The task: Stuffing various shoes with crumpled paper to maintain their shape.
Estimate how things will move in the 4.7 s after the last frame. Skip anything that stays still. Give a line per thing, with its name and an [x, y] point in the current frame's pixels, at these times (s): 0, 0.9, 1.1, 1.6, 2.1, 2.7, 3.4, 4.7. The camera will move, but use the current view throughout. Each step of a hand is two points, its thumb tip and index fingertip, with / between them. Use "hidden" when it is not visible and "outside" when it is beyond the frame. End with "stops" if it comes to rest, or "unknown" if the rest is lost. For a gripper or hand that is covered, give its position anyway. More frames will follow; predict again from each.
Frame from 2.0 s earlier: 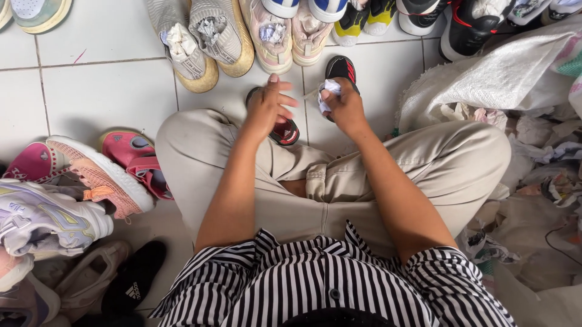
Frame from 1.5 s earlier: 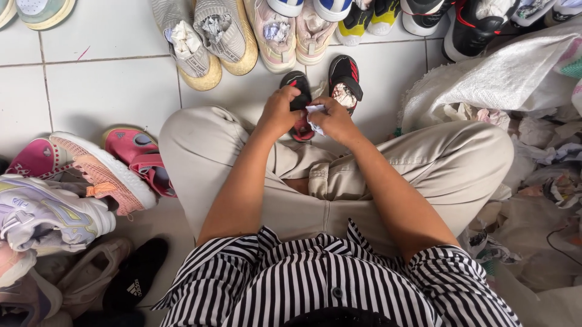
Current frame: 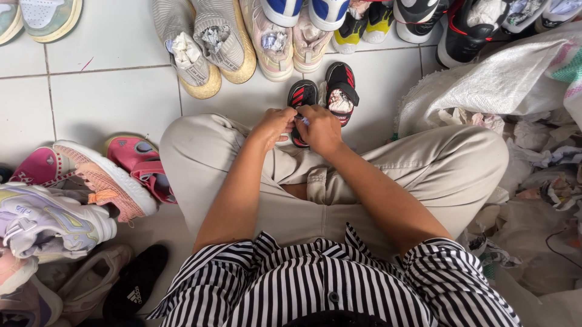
black and red toddler shoe: [302, 109] [304, 113] [302, 105] [304, 118] [303, 117] [307, 123] [306, 119] [304, 119]
bluish-white crumpled paper: [303, 120] [331, 97] [298, 122] [318, 110] [317, 108] [315, 105] [303, 134] [307, 118]
left hand: [297, 113]/[296, 119] [295, 116]/[289, 112] [293, 119]/[289, 112] [297, 121]/[301, 112] [294, 113]/[288, 107] [301, 112]/[296, 106] [298, 115]/[296, 112] [302, 124]/[293, 111]
right hand: [297, 122]/[299, 112] [327, 99]/[346, 75] [294, 126]/[296, 108] [316, 112]/[321, 100] [320, 110]/[317, 111] [303, 102]/[320, 94] [307, 132]/[308, 123] [314, 125]/[314, 113]

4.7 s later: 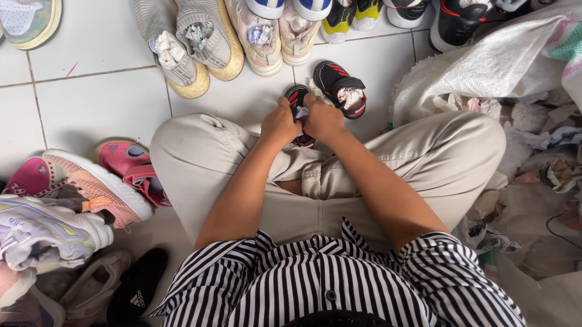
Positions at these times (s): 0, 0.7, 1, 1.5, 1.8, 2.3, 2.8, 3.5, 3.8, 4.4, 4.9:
black and red toddler shoe: [298, 114] [306, 108] [305, 107] [303, 100] stops
long white paper wad: hidden hidden hidden hidden hidden outside [402, 66] [579, 142] hidden hidden hidden
white woven sack: [517, 147] [517, 147] [517, 147] outside outside outside outside outside [578, 179] [565, 171] [549, 152]
left hand: [297, 119]/[287, 106] [291, 108]/[290, 99] [287, 109]/[280, 98] [494, 96]/[501, 94] [496, 101]/[489, 96] [537, 151]/outside [406, 71]/[402, 55] [516, 103]/[530, 98] [511, 87]/[530, 65] [504, 88]/[538, 49] [563, 124]/outside
right hand: [309, 119]/[308, 107] [312, 104]/[311, 101] [314, 104]/[319, 93] [531, 108]/[540, 101] [539, 112]/[541, 108] outside [399, 101]/[424, 62] [551, 147]/[575, 142] [543, 111]/[553, 113] [507, 116]/[516, 125] [549, 114]/[573, 90]

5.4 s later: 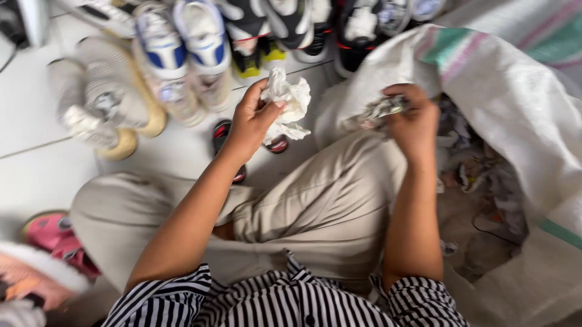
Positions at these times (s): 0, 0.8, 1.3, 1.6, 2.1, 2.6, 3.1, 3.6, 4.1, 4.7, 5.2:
white crumpled tissue paper: [286, 104] [218, 172] [206, 168] [204, 172] [227, 165] [231, 150] [227, 160] [221, 166] [222, 162] [238, 164] [228, 164]
printed crumpled paper: [382, 111] [338, 136] stops
left hand: [284, 101]/[278, 79] [209, 158]/[218, 157] [195, 151]/[218, 151] [207, 157]/[204, 142] [225, 154]/[213, 134] [232, 167]/[218, 161] [219, 163]/[213, 157] [212, 167]/[209, 158] [218, 170]/[204, 149] [236, 166]/[234, 159] [219, 170]/[219, 157]
right hand: [389, 110]/[384, 94] [218, 174]/[211, 153] [196, 189]/[203, 165] [195, 199]/[200, 165] [216, 173]/[215, 153] [231, 147]/[236, 136] [238, 165]/[233, 153] [234, 177]/[233, 169] [241, 167]/[239, 160] [239, 173]/[238, 157] [230, 168]/[225, 156]

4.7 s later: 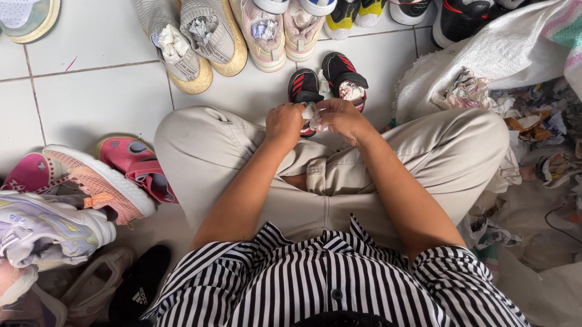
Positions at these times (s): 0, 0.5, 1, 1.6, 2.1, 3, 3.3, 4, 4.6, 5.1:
black and red toddler shoe: [305, 100] [301, 100] [307, 99] [309, 100] [306, 100] [309, 100] [305, 100] [296, 111] [299, 109] [299, 113]
left hand: [303, 120]/[303, 112] [294, 119]/[296, 105] [301, 130]/[295, 124] [306, 128]/[299, 126] [308, 130]/[302, 123] [299, 125]/[294, 121] [295, 125]/[293, 120] [283, 103]/[277, 98] [303, 106]/[295, 98] [305, 105]/[303, 98]
right hand: [318, 125]/[314, 109] [305, 119]/[303, 105] [308, 115]/[305, 104] [313, 115]/[305, 103] [306, 106]/[305, 100] [299, 129]/[301, 115] [301, 126]/[302, 120] [310, 118]/[305, 108] [312, 94]/[311, 82] [317, 91]/[315, 86]

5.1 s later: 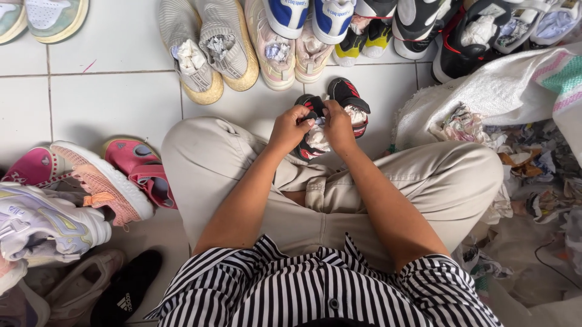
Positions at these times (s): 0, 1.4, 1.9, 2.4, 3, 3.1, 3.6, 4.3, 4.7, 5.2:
black and red toddler shoe: [312, 126] [311, 135] [306, 119] [305, 119] [306, 118] [307, 118] [303, 119] [306, 116] stops
white crumpled tissue paper: [317, 136] [317, 136] [319, 125] [316, 129] [312, 127] [311, 125] [216, 19] stops
left hand: [313, 121]/[312, 114] [307, 124]/[306, 121] [300, 113]/[300, 109] [298, 115]/[298, 112] [300, 111]/[294, 107] [296, 110]/[294, 108] [300, 132]/[285, 111] [296, 123]/[290, 105] [300, 125]/[292, 109] [308, 131]/[296, 115]
right hand: [325, 109]/[323, 104] [321, 120]/[312, 119] [304, 125]/[319, 107] [312, 116]/[323, 108] [312, 132]/[318, 119] [315, 132]/[320, 122] [350, 118]/[371, 94] [364, 110]/[365, 110] [362, 113]/[374, 106] [359, 119]/[366, 107]

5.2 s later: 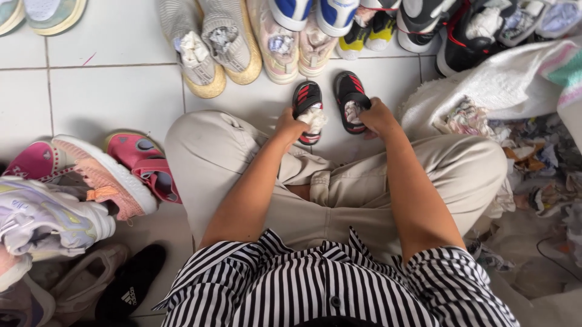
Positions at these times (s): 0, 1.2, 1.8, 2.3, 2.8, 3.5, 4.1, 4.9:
black and red toddler shoe: [308, 113] [210, 5] [209, 19] stops
black and red toddler shoe: [352, 102] [244, 0] [246, 20] stops
lavender and yellow sneaker: [51, 218] [51, 218] [51, 218] [51, 218] [47, 201] [92, 155] [142, 128] [359, 113]
lavender and yellow sneaker: hidden hidden hidden hidden hidden hidden [38, 218] [295, 123]
left hand: [309, 128]/[297, 112] [216, 18]/outside [203, 60]/[200, 45] [26, 263]/[25, 252] outside [63, 248]/[57, 242] [90, 220]/[63, 221] [321, 161]/[297, 143]
right hand: [360, 115]/[367, 104] [270, 16]/outside [270, 20]/[266, 21] [112, 99]/[89, 96] [76, 260]/[54, 238] [99, 214]/[102, 184] [161, 190]/[163, 163] [349, 147]/[369, 128]

